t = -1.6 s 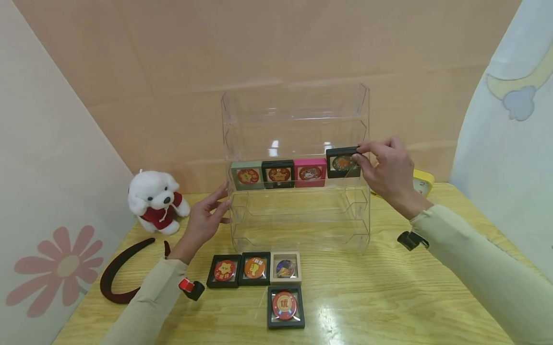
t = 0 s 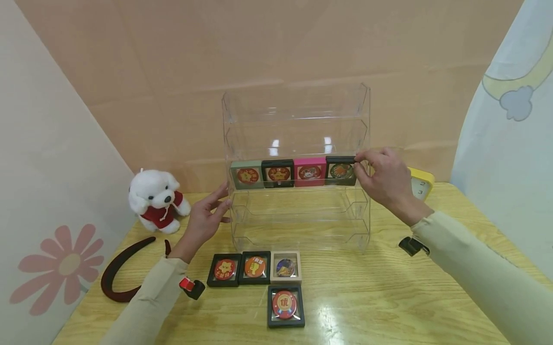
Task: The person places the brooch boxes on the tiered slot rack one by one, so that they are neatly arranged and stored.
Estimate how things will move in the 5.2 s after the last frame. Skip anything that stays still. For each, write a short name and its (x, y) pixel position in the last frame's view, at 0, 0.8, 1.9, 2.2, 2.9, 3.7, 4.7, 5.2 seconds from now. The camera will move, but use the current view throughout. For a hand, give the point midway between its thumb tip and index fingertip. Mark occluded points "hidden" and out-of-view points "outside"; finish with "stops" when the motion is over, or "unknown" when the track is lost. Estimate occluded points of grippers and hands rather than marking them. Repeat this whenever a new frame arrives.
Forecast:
black box with red character brooch: (285, 306) (285, 306) (285, 306) (285, 306) (290, 310) (291, 313) (283, 275) (281, 208)
right hand: (363, 163) (359, 175) (307, 303) (307, 307) (307, 305) (307, 307) (300, 265) (301, 201)

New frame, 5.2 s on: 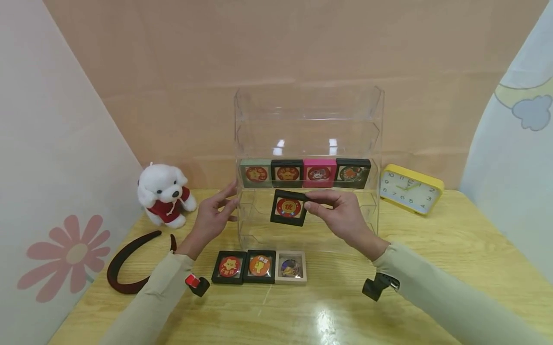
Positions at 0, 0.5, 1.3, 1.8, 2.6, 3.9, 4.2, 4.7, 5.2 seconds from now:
black box with red character brooch: (289, 208) (280, 194) (269, 200) (267, 206) (264, 206) (260, 206) stops
right hand: (310, 202) (299, 187) (284, 195) (281, 201) (278, 200) (277, 201) (285, 202) (299, 250) (307, 266)

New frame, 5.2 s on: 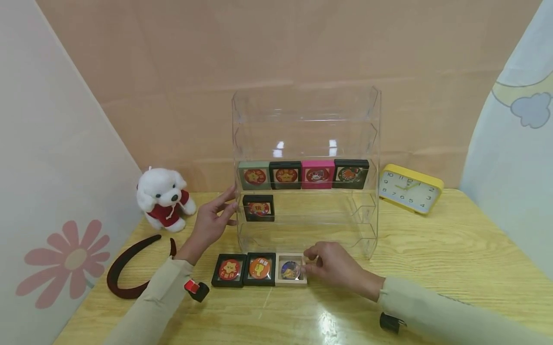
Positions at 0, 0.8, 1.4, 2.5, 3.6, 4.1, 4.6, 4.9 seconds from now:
beige box with blue brooch: (290, 270) (291, 273) (291, 275) (290, 277) (301, 202) (295, 195) (293, 203) (292, 204)
right hand: (306, 268) (306, 270) (307, 275) (305, 273) (322, 195) (313, 188) (308, 196) (306, 199)

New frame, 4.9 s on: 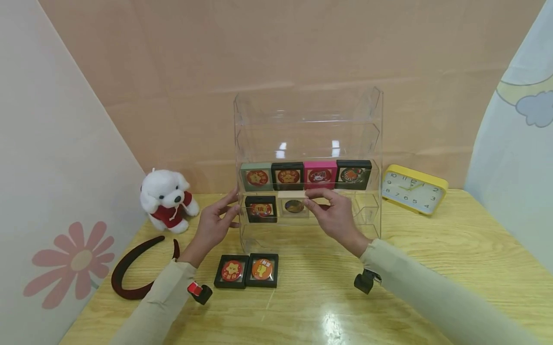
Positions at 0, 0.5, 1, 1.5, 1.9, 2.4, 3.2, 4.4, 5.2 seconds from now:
black box with orange brooch: (263, 269) (263, 269) (263, 269) (263, 269) (263, 269) (263, 269) (263, 269) (263, 272) (265, 281)
right hand: (308, 200) (307, 203) (305, 204) (304, 204) (305, 204) (306, 204) (273, 250) (275, 271) (280, 276)

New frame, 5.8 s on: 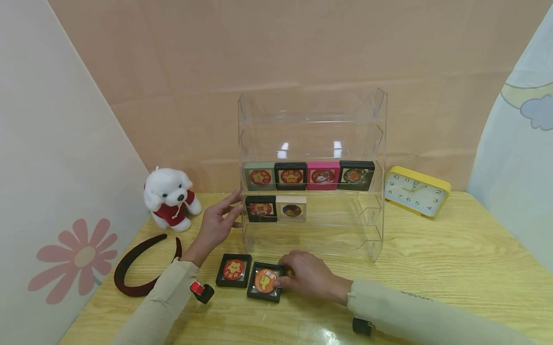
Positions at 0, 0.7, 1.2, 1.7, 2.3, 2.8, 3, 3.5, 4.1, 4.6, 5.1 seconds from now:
black box with orange brooch: (265, 281) (265, 285) (281, 261) (323, 205) (327, 198) (324, 203) (324, 204) (322, 207) stops
right hand: (279, 280) (276, 276) (296, 252) (344, 196) (347, 192) (343, 196) (342, 197) (340, 200) stops

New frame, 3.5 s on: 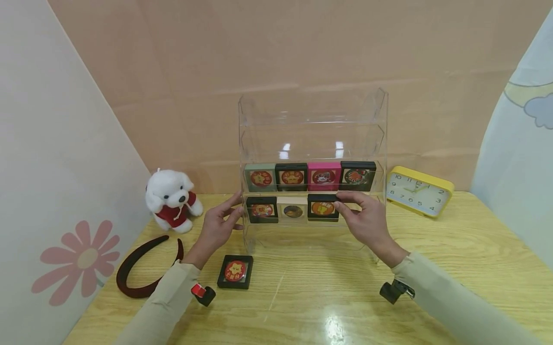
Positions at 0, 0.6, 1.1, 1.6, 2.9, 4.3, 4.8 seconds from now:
right hand: (341, 201) (341, 203) (341, 203) (341, 204) (293, 225) (242, 273) (248, 286)

